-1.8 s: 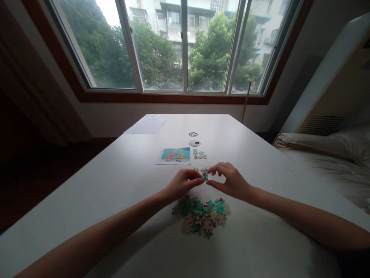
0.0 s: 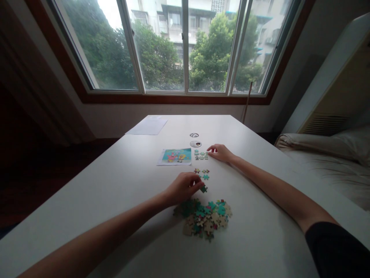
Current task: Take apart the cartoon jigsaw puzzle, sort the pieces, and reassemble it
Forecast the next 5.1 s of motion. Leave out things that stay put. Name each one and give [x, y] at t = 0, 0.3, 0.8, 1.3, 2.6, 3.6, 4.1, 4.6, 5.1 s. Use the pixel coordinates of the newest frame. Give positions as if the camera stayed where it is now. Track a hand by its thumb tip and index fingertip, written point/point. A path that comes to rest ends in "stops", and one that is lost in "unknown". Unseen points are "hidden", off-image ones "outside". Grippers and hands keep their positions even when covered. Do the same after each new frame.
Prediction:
teal puzzle piece: [204, 188] [199, 174] [205, 170] [217, 154] [212, 154] stops
teal patterned puzzle piece: hidden hidden hidden hidden [219, 198] [210, 184] [213, 171] stops
left hand: [204, 184]/[200, 190] [196, 169]/[196, 177] [198, 169]/[200, 175] [198, 175]/[199, 181] [200, 178]/[201, 185] [205, 186]/[204, 189] [201, 181]/[201, 183] [200, 181]/[200, 185] [209, 201]/[215, 198]
right hand: [209, 153]/[208, 152] [206, 166]/[205, 166] [209, 173]/[209, 172] [218, 154]/[219, 154] [223, 200]/[221, 198] [211, 183]/[211, 183] [215, 172]/[217, 175] [219, 172]/[218, 171] [218, 172]/[216, 171]

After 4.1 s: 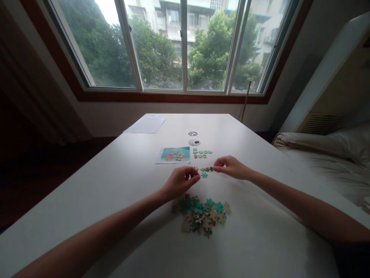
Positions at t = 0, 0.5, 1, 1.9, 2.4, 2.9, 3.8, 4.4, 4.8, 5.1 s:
teal puzzle piece: hidden hidden hidden [202, 180] [204, 178] [206, 153] [200, 148] stops
teal puzzle piece: hidden hidden hidden hidden hidden hidden [220, 205] [220, 205] [213, 194] [212, 185]
left hand: [199, 178]/[199, 180] [198, 178]/[198, 182] [207, 197]/[212, 194] [206, 178]/[205, 178] [206, 178]/[203, 173] [199, 183]/[198, 186] [199, 186]/[198, 189] [200, 188]/[200, 191] [204, 191]/[204, 194] [208, 187]/[206, 190]
right hand: [213, 169]/[215, 172] [217, 169]/[216, 168] [216, 170]/[214, 168] [211, 178]/[209, 176] [209, 185]/[208, 179] [209, 155]/[209, 153] [207, 161]/[207, 160] [223, 207]/[219, 200] [220, 201]/[217, 196] [214, 186]/[210, 182]

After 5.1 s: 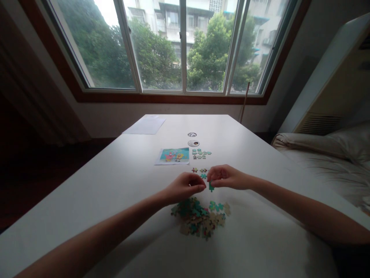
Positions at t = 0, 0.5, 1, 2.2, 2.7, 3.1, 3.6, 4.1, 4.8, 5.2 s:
teal puzzle piece: [211, 186] [205, 177] [205, 171] [204, 149] stops
teal puzzle piece: hidden hidden hidden hidden hidden hidden hidden [225, 207] [228, 208] [221, 199]
left hand: [207, 188]/[205, 192] [207, 183]/[202, 185] [204, 179]/[202, 181] [196, 183]/[199, 185] [196, 182]/[199, 184] [197, 183]/[199, 184] [197, 183]/[199, 185] [196, 182]/[198, 185] [198, 183]/[200, 186] [201, 187]/[203, 189]
right hand: [212, 187]/[209, 183] [208, 176]/[206, 174] [210, 174]/[210, 176] [205, 148]/[204, 148] [205, 152]/[206, 150] [204, 147]/[206, 147] [204, 149]/[204, 148] [206, 151]/[205, 150] [231, 211]/[229, 203] [223, 199]/[223, 194]

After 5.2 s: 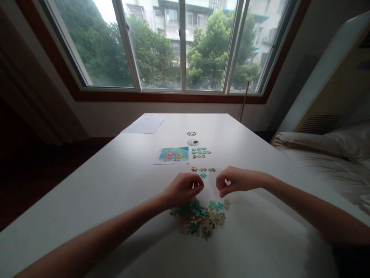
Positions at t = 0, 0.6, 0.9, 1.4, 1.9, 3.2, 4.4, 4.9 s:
teal puzzle piece: [221, 199] [210, 184] [207, 181] [205, 176] [211, 146] stops
teal puzzle piece: [220, 206] [220, 206] [220, 206] [220, 206] [220, 206] [219, 206] [203, 173] [205, 172]
left hand: [200, 187]/[202, 189] [206, 191]/[206, 197] [205, 183]/[204, 190] [202, 179]/[200, 184] [196, 178]/[194, 183] [197, 179]/[195, 183] [203, 177]/[201, 181] [203, 179]/[202, 182]
right hand: [224, 200]/[224, 194] [215, 187]/[216, 187] [213, 186]/[212, 183] [209, 173]/[209, 175] [213, 146]/[213, 147] [227, 213]/[221, 205] [207, 175]/[207, 177] [207, 176]/[207, 178]

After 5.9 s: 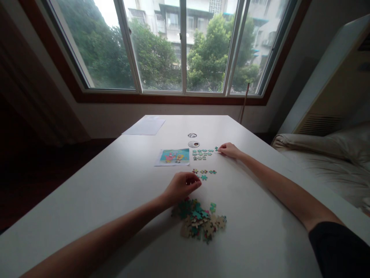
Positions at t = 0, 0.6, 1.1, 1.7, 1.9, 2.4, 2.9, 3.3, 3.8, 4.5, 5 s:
teal puzzle piece: [211, 151] [211, 151] [211, 149] [212, 178] stops
teal puzzle piece: [213, 208] [213, 208] [213, 208] [213, 208] [213, 208] [213, 208] [213, 208] [213, 208] [208, 185] [211, 175] [214, 151]
right hand: [219, 151]/[219, 153] [217, 151]/[218, 150] [213, 150]/[212, 150] [216, 180]/[215, 178] [215, 178]/[213, 177] [219, 151]/[214, 150] [212, 150]/[211, 148] [220, 208]/[210, 204] [210, 188]/[211, 185] [212, 172]/[212, 170] [215, 151]/[214, 150]

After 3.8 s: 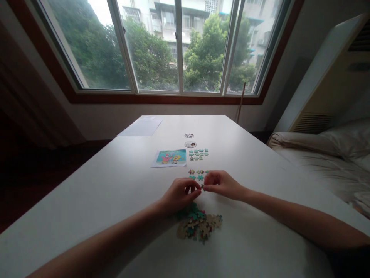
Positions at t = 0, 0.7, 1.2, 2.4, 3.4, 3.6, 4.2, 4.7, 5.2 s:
teal puzzle piece: [202, 186] [206, 176] [210, 152] stops
teal puzzle piece: hidden hidden hidden [210, 195] [208, 178] [216, 169] [218, 174] [222, 181] [222, 181]
left hand: [199, 191]/[200, 192] [198, 187]/[196, 190] [193, 183]/[190, 189] [198, 184]/[195, 189] [197, 179]/[196, 185] [193, 176]/[192, 182] [191, 181]/[190, 187] [200, 195]/[198, 202] [211, 216]/[209, 223]
right hand: [204, 189]/[206, 187] [206, 173]/[206, 171] [211, 151]/[210, 151] [213, 200]/[215, 198] [211, 178]/[212, 182] [220, 169]/[220, 173] [221, 175]/[219, 173] [222, 230]/[218, 223] [231, 234]/[230, 229]

